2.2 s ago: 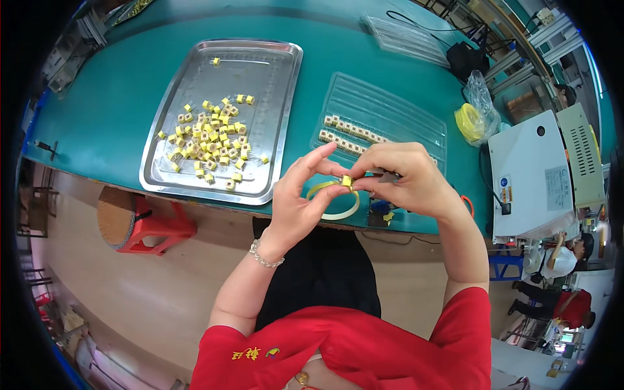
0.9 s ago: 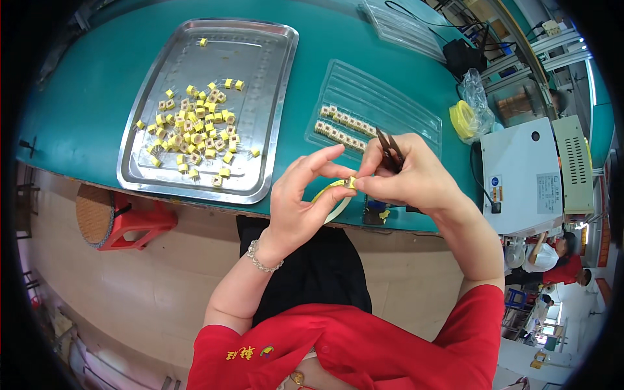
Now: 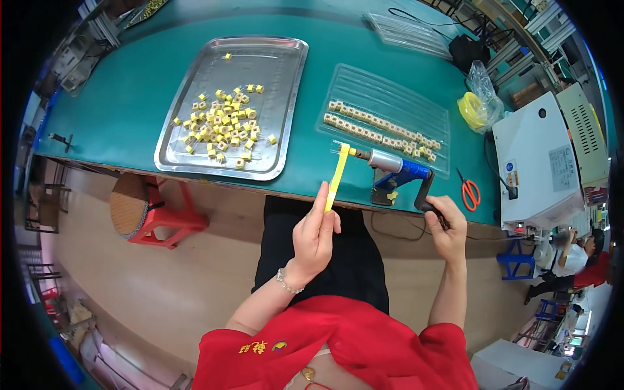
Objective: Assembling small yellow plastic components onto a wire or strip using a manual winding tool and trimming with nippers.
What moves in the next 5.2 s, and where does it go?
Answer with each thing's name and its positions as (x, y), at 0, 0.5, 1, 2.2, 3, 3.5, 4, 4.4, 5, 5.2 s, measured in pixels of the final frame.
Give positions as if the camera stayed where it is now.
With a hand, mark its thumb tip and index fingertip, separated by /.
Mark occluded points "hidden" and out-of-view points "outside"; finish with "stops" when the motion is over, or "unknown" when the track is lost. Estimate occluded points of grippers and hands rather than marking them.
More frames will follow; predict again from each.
yellow tape roll: (331, 195) (330, 195) (331, 188) (338, 195) (301, 154) (320, 141) (192, 92) (157, 95) (347, 219) (343, 212)
dark thread nippers: (439, 216) (472, 170) (441, 177) (428, 189) (383, 183) (449, 223) (438, 169) (427, 157) (411, 218) (403, 222)
small yellow pinned component: hidden hidden hidden hidden hidden hidden hidden (420, 151) (377, 239) (367, 241)
black crank handle of the winding tool: (432, 208) (456, 155) (436, 178) (428, 186) stops
left hand: (330, 214)/(326, 183) (327, 212)/(322, 182) (330, 205)/(322, 174) (329, 182)/(343, 174) (326, 164)/(312, 139) (328, 154)/(331, 127) (199, 97)/(191, 78) (178, 93)/(174, 77) (361, 250)/(358, 199) (359, 243)/(357, 197)
right hand: (427, 212)/(428, 200) (452, 161)/(454, 148) (435, 175)/(435, 166) (430, 195)/(435, 169) (398, 194)/(399, 164) (446, 227)/(456, 209) (428, 172)/(441, 162) (421, 157)/(426, 156) (385, 241)/(386, 221) (375, 245)/(376, 229)

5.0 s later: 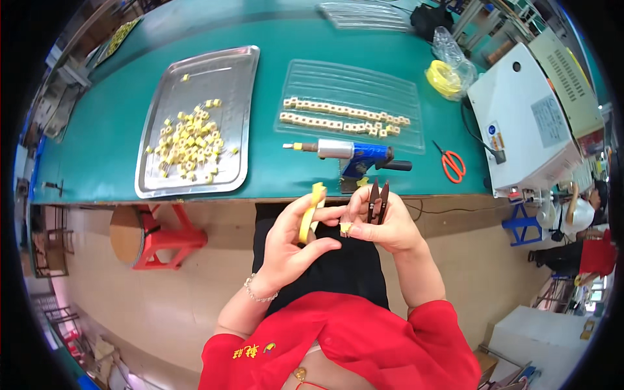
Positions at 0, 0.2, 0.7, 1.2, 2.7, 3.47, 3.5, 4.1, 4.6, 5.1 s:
dark thread nippers: (378, 202) (371, 208) (370, 215) (368, 209) (377, 220) (378, 219) (376, 218) (375, 220) stops
left hand: (332, 243)/(318, 192) (330, 235)/(319, 190) (335, 237)/(325, 196) (339, 240)/(328, 201) (342, 238)/(338, 210) (339, 238)/(332, 206) (336, 237)/(327, 204) (334, 237)/(330, 207) (337, 237)/(331, 209) (338, 239)/(333, 213)
right hand: (353, 231)/(353, 209) (344, 236)/(344, 219) (346, 233)/(343, 218) (346, 216)/(343, 210) (350, 236)/(350, 232) (350, 230)/(351, 228) (351, 232)/(350, 228) (345, 241)/(349, 229) stops

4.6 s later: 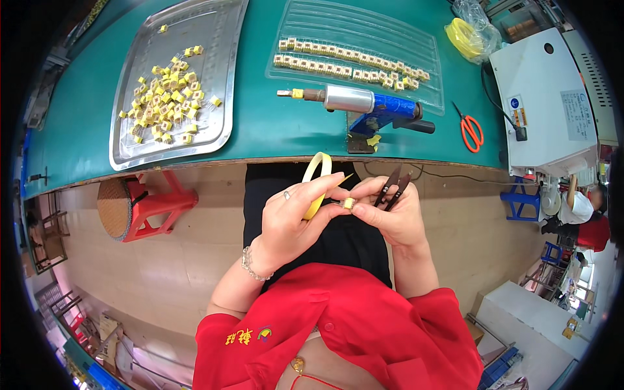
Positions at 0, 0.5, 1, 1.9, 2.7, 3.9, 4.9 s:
dark thread nippers: (392, 189) (393, 194) (392, 195) (379, 185) (379, 189) (372, 184) (381, 193)
left hand: (343, 207)/(339, 175) (345, 210)/(341, 180) (346, 210)/(333, 174) (336, 208)/(327, 173) (342, 214)/(344, 188) (339, 209)/(338, 188) (336, 207)/(327, 174)

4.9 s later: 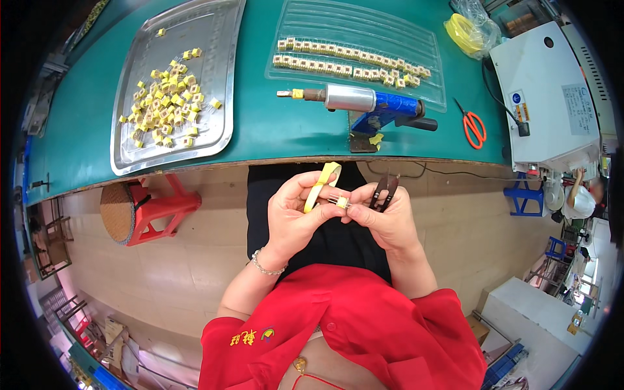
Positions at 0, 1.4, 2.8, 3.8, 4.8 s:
dark thread nippers: (384, 192) (376, 181) (383, 188) (388, 196) (381, 223)
left hand: (339, 207)/(330, 174) (339, 203)/(339, 182) (333, 208)/(325, 182) (334, 206)/(326, 184) (342, 211)/(336, 185)
right hand: (351, 209)/(349, 202) (354, 205)/(343, 192) (353, 208)/(343, 196) (352, 207)/(348, 190) (357, 209)/(362, 203)

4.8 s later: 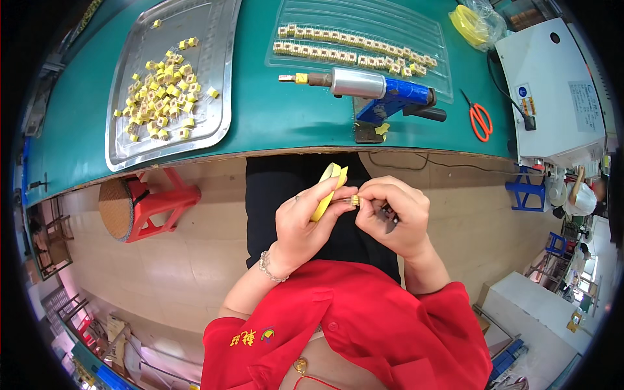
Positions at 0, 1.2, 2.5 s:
dark thread nippers: (387, 216) (396, 188) (381, 185)
right hand: (362, 202)/(368, 196) (366, 199)/(364, 193) (361, 204)/(350, 197)

